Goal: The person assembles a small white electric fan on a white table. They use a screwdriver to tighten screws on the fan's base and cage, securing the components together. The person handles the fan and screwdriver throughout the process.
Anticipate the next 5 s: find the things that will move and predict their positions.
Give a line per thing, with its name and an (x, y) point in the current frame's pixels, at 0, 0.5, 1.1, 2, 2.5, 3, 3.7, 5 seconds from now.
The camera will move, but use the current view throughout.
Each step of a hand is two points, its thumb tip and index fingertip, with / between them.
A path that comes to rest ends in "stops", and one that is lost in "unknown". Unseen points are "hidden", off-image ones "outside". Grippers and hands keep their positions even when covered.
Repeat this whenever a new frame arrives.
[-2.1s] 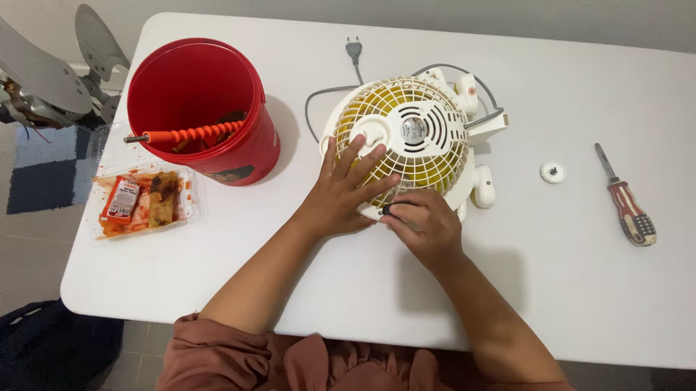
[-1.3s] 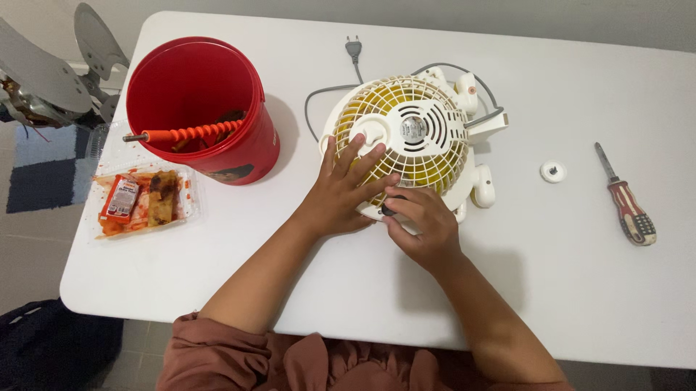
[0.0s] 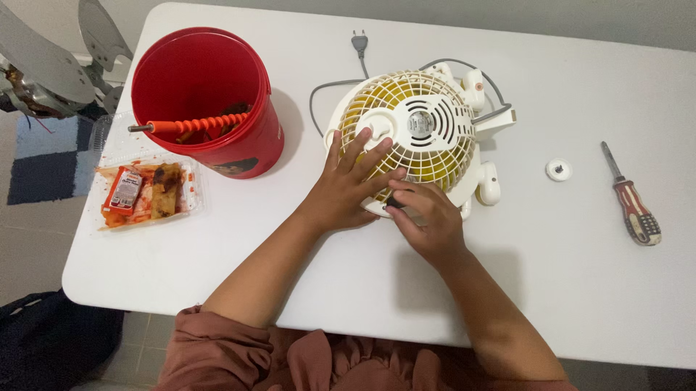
right hand: (386, 211)/(399, 193) (399, 213)/(401, 195) (395, 209)/(406, 193) (402, 211)/(410, 195) (383, 218)/(396, 193) (395, 212)/(396, 194) stops

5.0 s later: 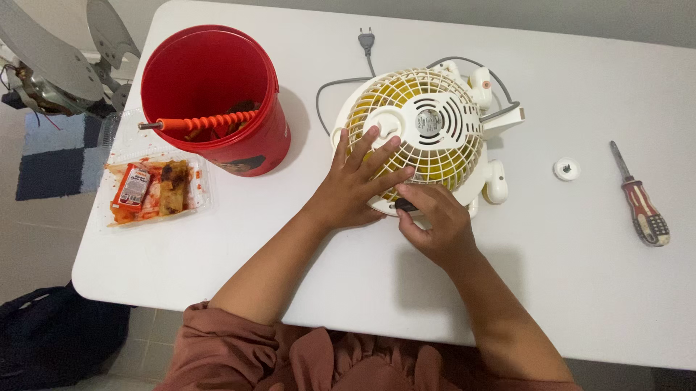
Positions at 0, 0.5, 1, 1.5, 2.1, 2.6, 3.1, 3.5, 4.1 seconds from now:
right hand: (398, 210)/(405, 188) (396, 212)/(406, 187) (396, 213)/(407, 189) (396, 214)/(405, 192) (402, 218)/(410, 202) (403, 211)/(415, 194) (402, 208)/(418, 186) (402, 210)/(419, 186) (402, 215)/(411, 194)

